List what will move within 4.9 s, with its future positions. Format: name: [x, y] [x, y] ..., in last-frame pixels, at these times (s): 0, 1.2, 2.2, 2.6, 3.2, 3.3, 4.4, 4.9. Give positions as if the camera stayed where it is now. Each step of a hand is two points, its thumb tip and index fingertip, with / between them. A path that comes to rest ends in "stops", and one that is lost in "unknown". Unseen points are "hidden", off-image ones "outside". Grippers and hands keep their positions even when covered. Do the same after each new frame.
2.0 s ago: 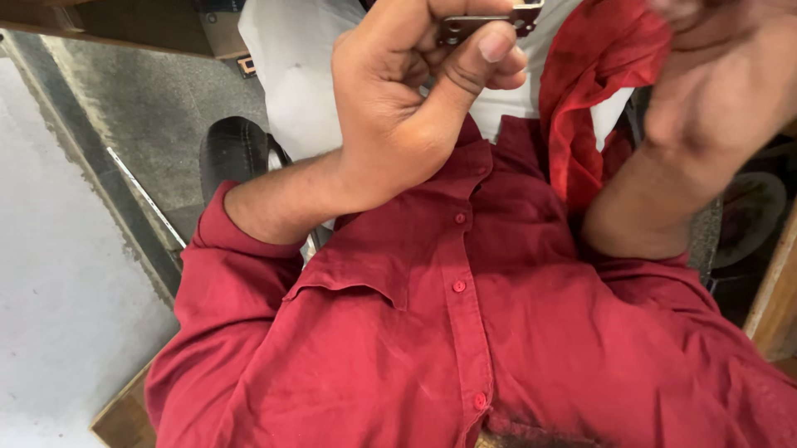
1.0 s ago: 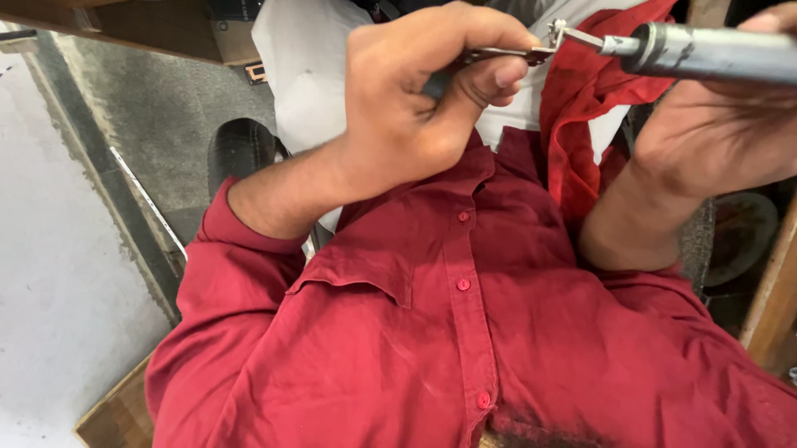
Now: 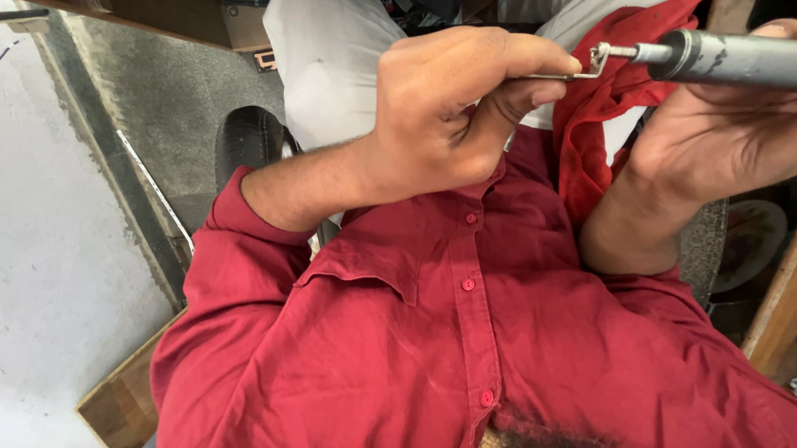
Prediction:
small metal hinge bracket: [563, 76] [581, 93] [580, 119] [576, 118] [563, 121] stops
grey pen-shaped screwdriver: [753, 60] [757, 74] [744, 95] [744, 95] [733, 96] stops
left hand: [563, 84]/[564, 65] [577, 101]/[578, 81] [578, 127]/[580, 108] [575, 125]/[575, 106] [561, 128]/[562, 109] stops
right hand: outside outside outside/[787, 108] outside/[785, 108] [790, 145]/[769, 116] [787, 143]/[769, 115] [786, 141]/[775, 108] [786, 138]/[776, 108]

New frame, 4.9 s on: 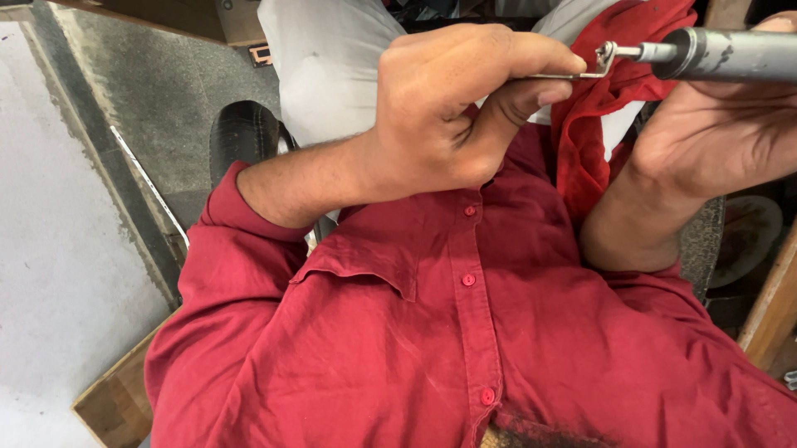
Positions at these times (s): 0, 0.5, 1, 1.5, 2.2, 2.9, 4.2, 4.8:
small metal hinge bracket: [570, 76] [568, 85] [566, 96] [564, 81] [545, 80] [547, 90] [589, 144] [580, 159]
grey pen-shaped screwdriver: [755, 57] [752, 62] [752, 72] [768, 63] [743, 74] [728, 73] [575, 62] [575, 65]
left hand: [568, 87]/[565, 65] [565, 97]/[569, 73] [560, 108]/[563, 86] [567, 90]/[570, 70] [545, 83]/[546, 66] [548, 94]/[550, 78] [554, 174]/[614, 156] [558, 155]/[583, 140]
right hand: outside outside outside outside outside [788, 91]/outside [603, 32]/[579, 53] [605, 28]/[581, 53]

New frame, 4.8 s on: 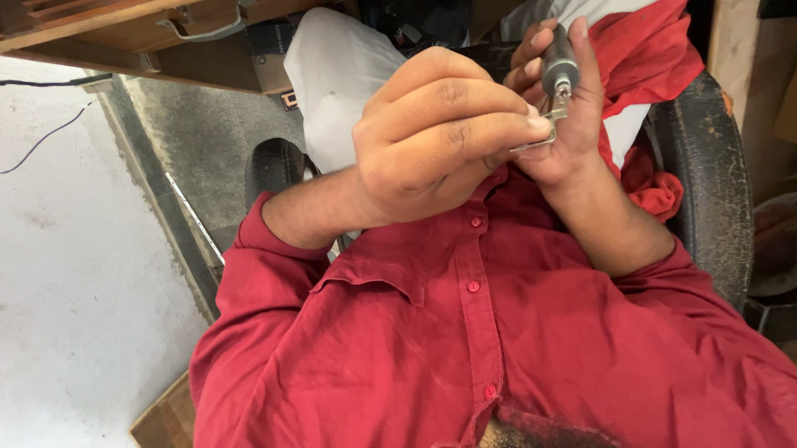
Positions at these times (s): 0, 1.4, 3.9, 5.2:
small metal hinge bracket: [543, 137] [500, 74] outside [473, 4]
grey pen-shaped screwdriver: [560, 60] [709, 50] [452, 82] [442, 96]
left hand: [528, 139]/[535, 115] [526, 83]/[535, 39] outside outside/[482, 2]
right hand: [586, 21]/[563, 47] [765, 47]/outside unknown

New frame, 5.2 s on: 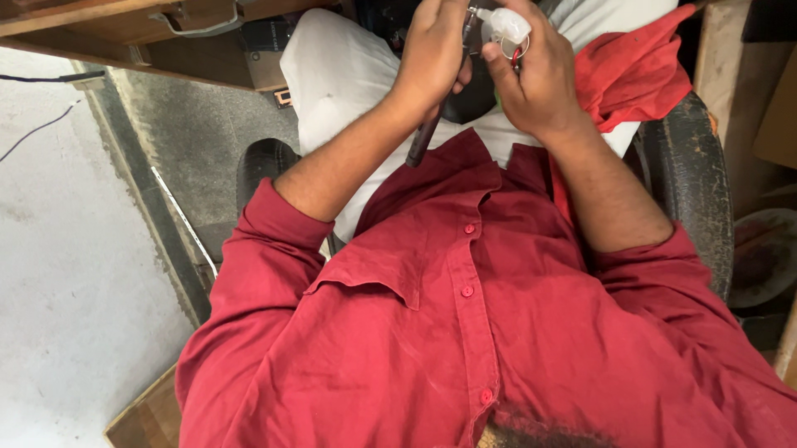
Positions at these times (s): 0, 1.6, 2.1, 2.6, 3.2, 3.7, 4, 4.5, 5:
small metal hinge bracket: [472, 9] outside outside outside outside outside outside outside outside
grey pen-shaped screwdriver: [438, 100] [439, 98] [443, 78] [447, 81] [497, 45] [578, 26] [592, 34] [599, 22] [592, 18]
left hand: outside/[482, 7] outside outside outside outside outside outside outside outside

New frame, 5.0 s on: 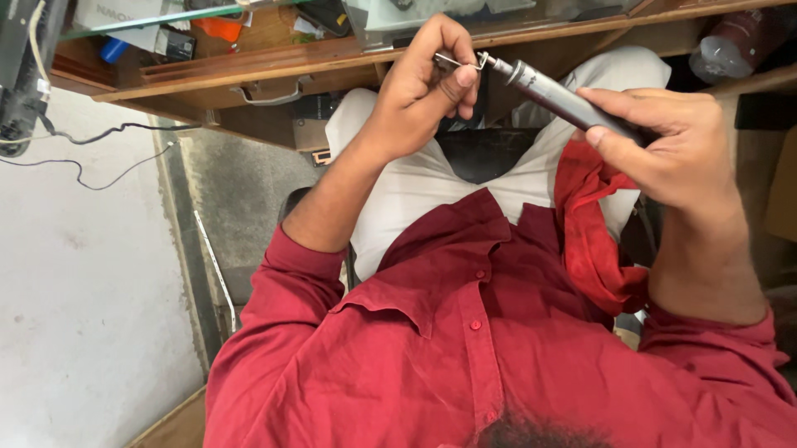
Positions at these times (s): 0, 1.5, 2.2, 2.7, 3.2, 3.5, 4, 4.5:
small metal hinge bracket: [458, 62] [513, 143] [515, 130] [516, 131] [514, 126] [515, 120] stops
grey pen-shaped screwdriver: [570, 106] [646, 142] [639, 131] [634, 128] stops
left hand: [474, 70]/[464, 65] [525, 152]/[515, 136] [528, 142]/[518, 125] [530, 144]/[521, 127] [525, 136]/[514, 121] [519, 128]/[511, 116] [514, 127]/[500, 111] [517, 130]/[502, 112]
right hand: [593, 133]/[590, 94] [689, 150]/[655, 124] [683, 148]/[654, 115] [679, 145]/[649, 117] [683, 144]/[646, 120] [679, 145]/[644, 119] [668, 141]/[646, 112] [673, 142]/[646, 110]

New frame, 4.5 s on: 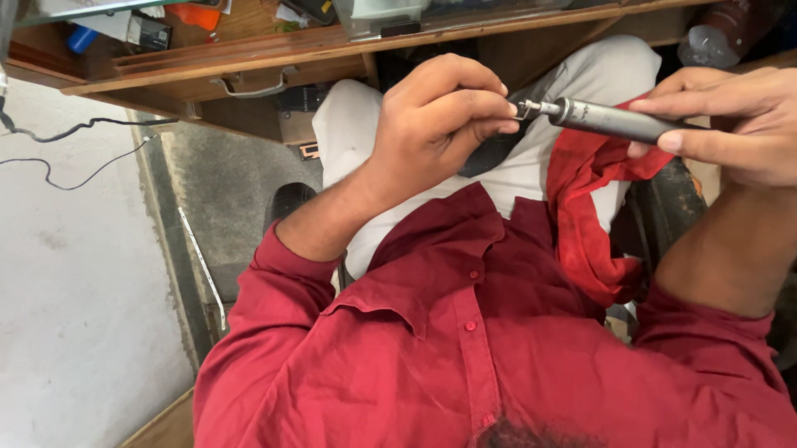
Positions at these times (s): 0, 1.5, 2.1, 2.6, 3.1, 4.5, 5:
left hand: [517, 126]/[503, 108] [517, 118]/[505, 101] [517, 121]/[505, 104] [505, 128]/[505, 123] [510, 125]/[511, 116] [507, 120]/[516, 105] [512, 118]/[514, 91]

